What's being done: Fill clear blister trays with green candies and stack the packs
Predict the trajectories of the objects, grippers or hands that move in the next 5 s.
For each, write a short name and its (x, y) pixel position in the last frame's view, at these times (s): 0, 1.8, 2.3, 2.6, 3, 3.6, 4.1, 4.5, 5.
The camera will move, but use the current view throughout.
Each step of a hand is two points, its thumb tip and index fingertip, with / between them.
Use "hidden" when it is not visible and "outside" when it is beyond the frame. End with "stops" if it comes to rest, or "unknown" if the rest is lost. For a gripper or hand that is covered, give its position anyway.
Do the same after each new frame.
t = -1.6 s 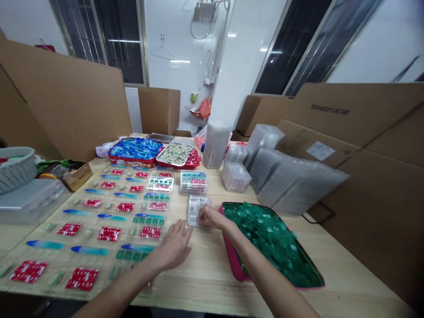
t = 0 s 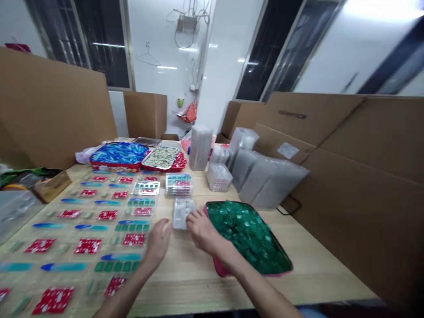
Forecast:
clear blister tray: (184, 214) hidden (173, 292) stops
handful of green candies: hidden hidden (179, 261) (180, 264) (179, 270) (174, 271) (167, 267) (167, 265) (173, 271)

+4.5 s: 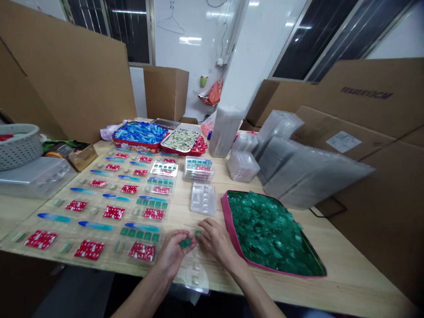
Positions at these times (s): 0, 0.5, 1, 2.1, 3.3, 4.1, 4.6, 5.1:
clear blister tray: (194, 267) (194, 267) (194, 267) (194, 267) (194, 267) (193, 258) (193, 258) (198, 256)
handful of green candies: (185, 242) (192, 249) (183, 245) (184, 247) (198, 239) stops
green square candy: hidden hidden hidden hidden hidden (208, 261) (199, 255) (197, 259)
left hand: (188, 234)/(187, 233) (191, 247)/(192, 236) (186, 250)/(185, 239) (180, 232)/(186, 234) (185, 242)/(188, 238) (187, 244)/(190, 248) (187, 245)/(190, 249) (196, 254)/(196, 251)
right hand: (201, 235)/(196, 233) (201, 254)/(194, 251) (205, 249)/(201, 242) (193, 251)/(191, 252) (248, 224)/(244, 220) (211, 261)/(206, 263) (198, 258)/(197, 267) (230, 236)/(223, 236)

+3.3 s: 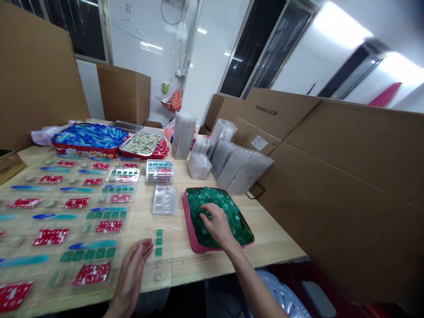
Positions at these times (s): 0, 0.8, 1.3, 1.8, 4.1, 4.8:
clear blister tray: (156, 258) (144, 258) (144, 259) (151, 256) (135, 242) (117, 155)
green square candy: hidden (166, 258) (159, 255) (156, 260) hidden hidden
left hand: (143, 246)/(148, 242) (145, 248)/(150, 251) (145, 248)/(149, 252) (155, 255)/(156, 252) (125, 251)/(129, 239) (111, 158)/(112, 160)
right hand: (202, 215)/(198, 212) (170, 258)/(165, 261) (159, 259)/(158, 268) (186, 229)/(181, 231) (158, 241)/(157, 229) (132, 159)/(134, 164)

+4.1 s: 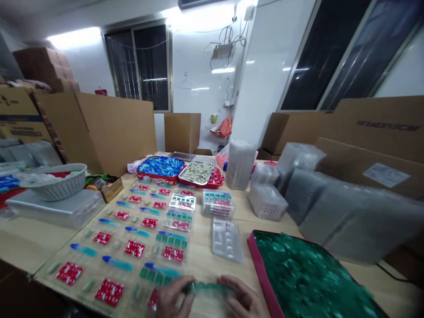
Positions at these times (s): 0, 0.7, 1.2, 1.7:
clear blister tray: (209, 288) (182, 189) (187, 187) (188, 189)
left hand: (190, 292)/(193, 278) (173, 185)/(173, 187) (180, 182)/(179, 183) (177, 184)/(178, 183)
right hand: (225, 296)/(221, 277) (189, 187)/(191, 193) (199, 187)/(197, 186) (198, 189)/(198, 189)

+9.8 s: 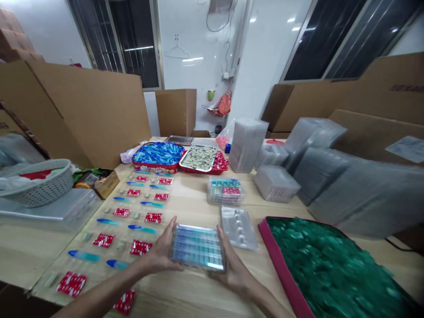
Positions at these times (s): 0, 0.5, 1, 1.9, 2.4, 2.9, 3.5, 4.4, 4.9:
blister pack with blue pen and red packet: (197, 232) (228, 191) (234, 176) (231, 168) stops
blister pack with blue pen and red packet: (121, 290) hidden hidden hidden (118, 291) (206, 315) (193, 310) stops
blister pack with blue pen and red packet: (139, 242) hidden hidden hidden (141, 245) (192, 246) (182, 239) stops
left hand: (184, 270)/(174, 213) (217, 190)/(213, 184) (226, 170)/(230, 180) (201, 187)/(200, 185) (145, 292)/(148, 258) (216, 290)/(207, 260) (229, 273)/(216, 242) (254, 309)/(242, 268) (268, 310)/(252, 267)
right hand: (211, 270)/(218, 225) (243, 187)/(235, 182) (247, 172)/(236, 182) unknown

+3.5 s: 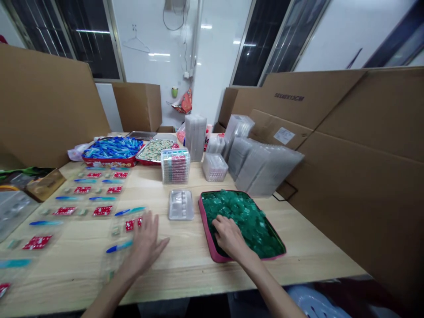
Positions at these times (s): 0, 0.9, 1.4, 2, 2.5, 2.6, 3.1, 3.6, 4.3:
clear blister tray: hidden (177, 205) (177, 204) (179, 259) (180, 260) (177, 262) (175, 272) (175, 272) (174, 265)
green square candy: hidden hidden hidden hidden hidden hidden (181, 240) (174, 252) (175, 235)
left hand: (166, 237)/(159, 217) (182, 257)/(179, 232) (190, 254)/(185, 229) (166, 267)/(169, 254) (188, 281)/(191, 252) (187, 274)/(189, 250) (181, 242)/(180, 243) (174, 248)/(170, 248) (169, 247)/(171, 244)
right hand: (220, 231)/(214, 231) (183, 214)/(181, 216) (183, 213)/(182, 216) (192, 261)/(190, 262) (218, 213)/(211, 211) (213, 216)/(210, 212) (178, 245)/(179, 240) (178, 254)/(172, 251) (174, 234)/(176, 234)

